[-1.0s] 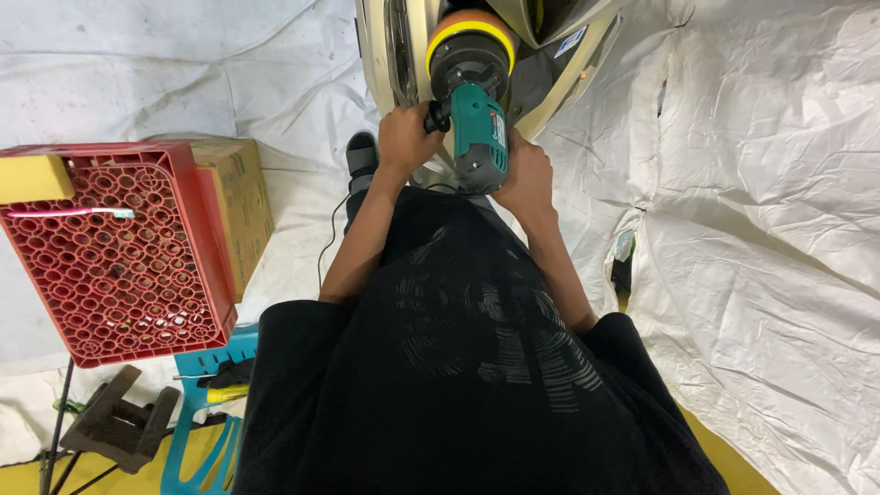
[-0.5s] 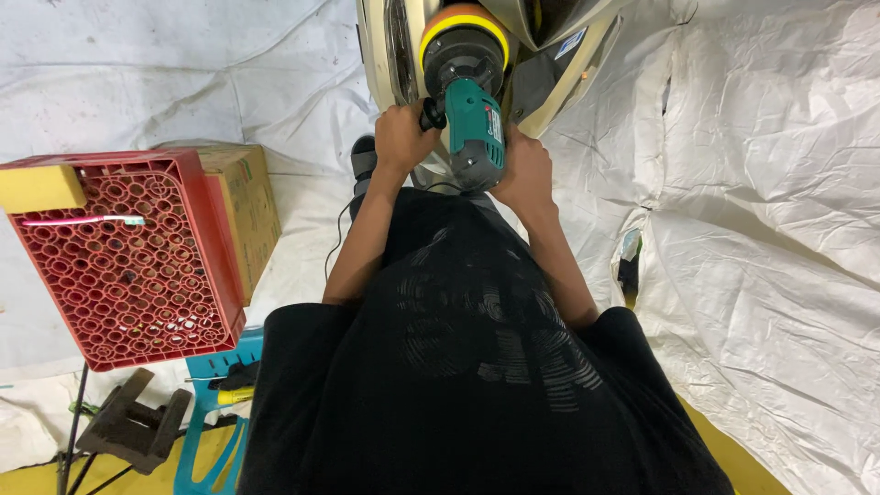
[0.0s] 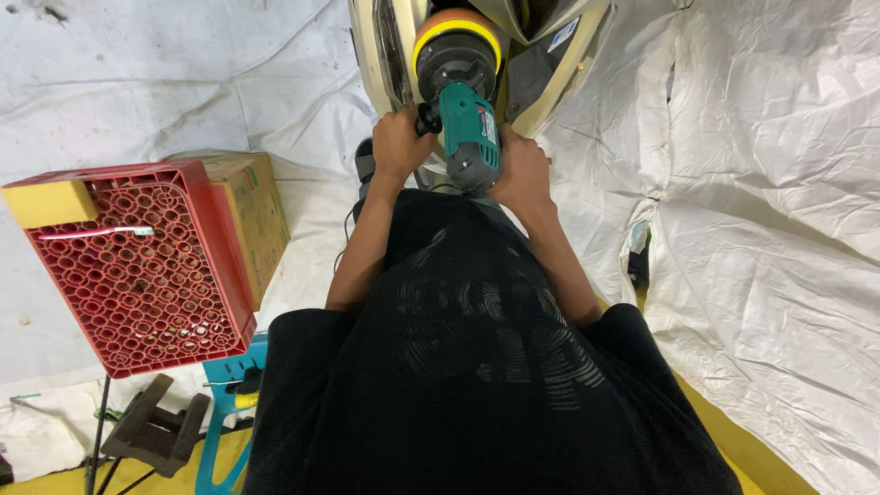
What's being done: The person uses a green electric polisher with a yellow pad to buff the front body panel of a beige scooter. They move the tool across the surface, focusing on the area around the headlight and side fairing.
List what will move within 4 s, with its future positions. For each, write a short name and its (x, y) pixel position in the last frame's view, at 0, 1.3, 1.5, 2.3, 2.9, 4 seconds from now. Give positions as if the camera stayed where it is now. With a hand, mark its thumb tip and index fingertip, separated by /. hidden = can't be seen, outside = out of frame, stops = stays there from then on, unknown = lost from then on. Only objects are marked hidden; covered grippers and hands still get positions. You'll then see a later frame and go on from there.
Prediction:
green electric polisher with yellow pad: (462, 102) (464, 113) (465, 113) (504, 110) (540, 104) (547, 111)
left hand: (425, 127)/(416, 132) (431, 142)/(422, 143) (431, 142)/(422, 145) (464, 138)/(456, 143) (501, 138)/(492, 138) (511, 148)/(499, 149)
right hand: (474, 161)/(499, 147) (469, 167)/(498, 155) (474, 169)/(499, 155) (518, 160)/(536, 150) (567, 148)/(577, 142) (582, 153)/(588, 143)

